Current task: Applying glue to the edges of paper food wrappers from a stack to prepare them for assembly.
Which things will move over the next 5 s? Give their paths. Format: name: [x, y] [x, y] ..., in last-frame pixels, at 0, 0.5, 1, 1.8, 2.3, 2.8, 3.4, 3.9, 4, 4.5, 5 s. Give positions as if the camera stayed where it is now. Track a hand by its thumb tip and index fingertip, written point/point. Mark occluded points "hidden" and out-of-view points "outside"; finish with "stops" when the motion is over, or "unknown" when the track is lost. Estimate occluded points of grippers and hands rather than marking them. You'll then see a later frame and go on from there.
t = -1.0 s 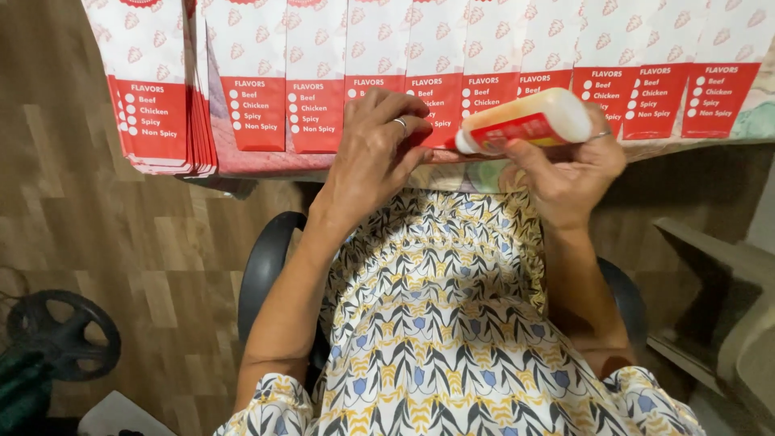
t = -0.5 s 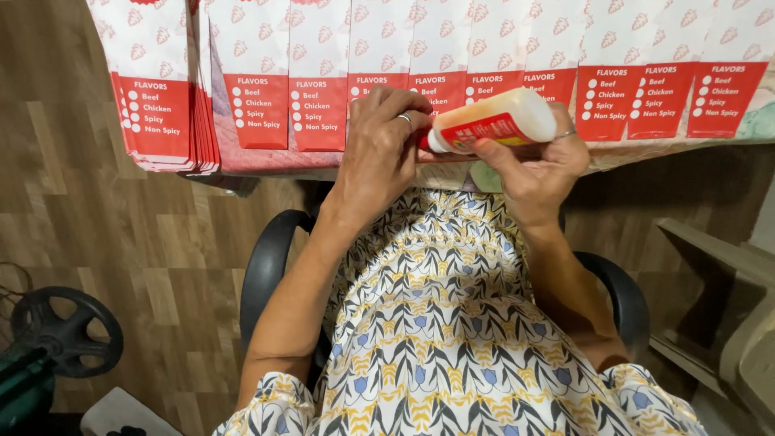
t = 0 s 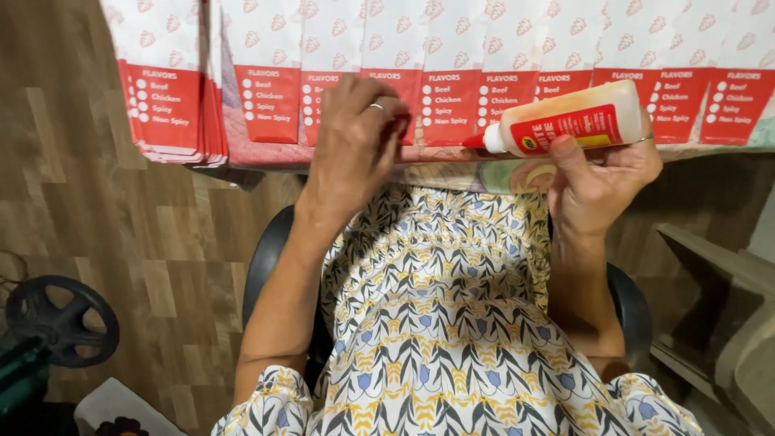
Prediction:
white glue bottle with red label and tip: [564, 122] [460, 114] [483, 114] [485, 120] [420, 107] [355, 112] [400, 117] [414, 118] [422, 117] [365, 101] [277, 104]
left hand: [404, 115]/[404, 108] [385, 151]/[381, 122] [389, 145]/[381, 127] [367, 129]/[380, 125] [326, 146]/[316, 128] [326, 163]/[312, 126] [319, 140]/[312, 129] [295, 136]/[312, 129] [295, 137]/[309, 124] [258, 134]/[247, 118] [239, 157]/[253, 129]
right hand: [560, 133]/[587, 118] [447, 130]/[473, 103] [472, 126]/[502, 97] [474, 133]/[507, 112] [416, 123]/[438, 98] [347, 131]/[369, 95] [392, 135]/[424, 98] [409, 135]/[437, 105] [415, 130]/[446, 112] [358, 115]/[385, 96] [274, 124]/[289, 87]

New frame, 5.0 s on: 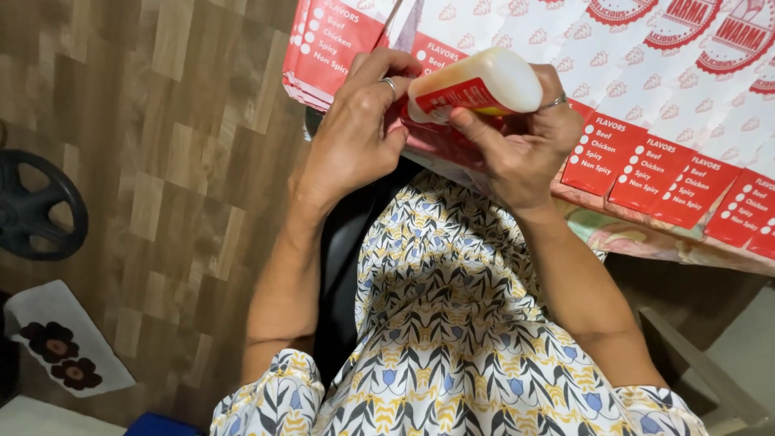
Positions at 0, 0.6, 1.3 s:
white glue bottle with red label and tip: [472, 88] [518, 108] [530, 117]
left hand: [394, 124]/[424, 102] [412, 106]/[421, 92] [405, 92]/[425, 89]
right hand: [458, 106]/[494, 76] [504, 123]/[546, 104] [521, 133]/[557, 112]

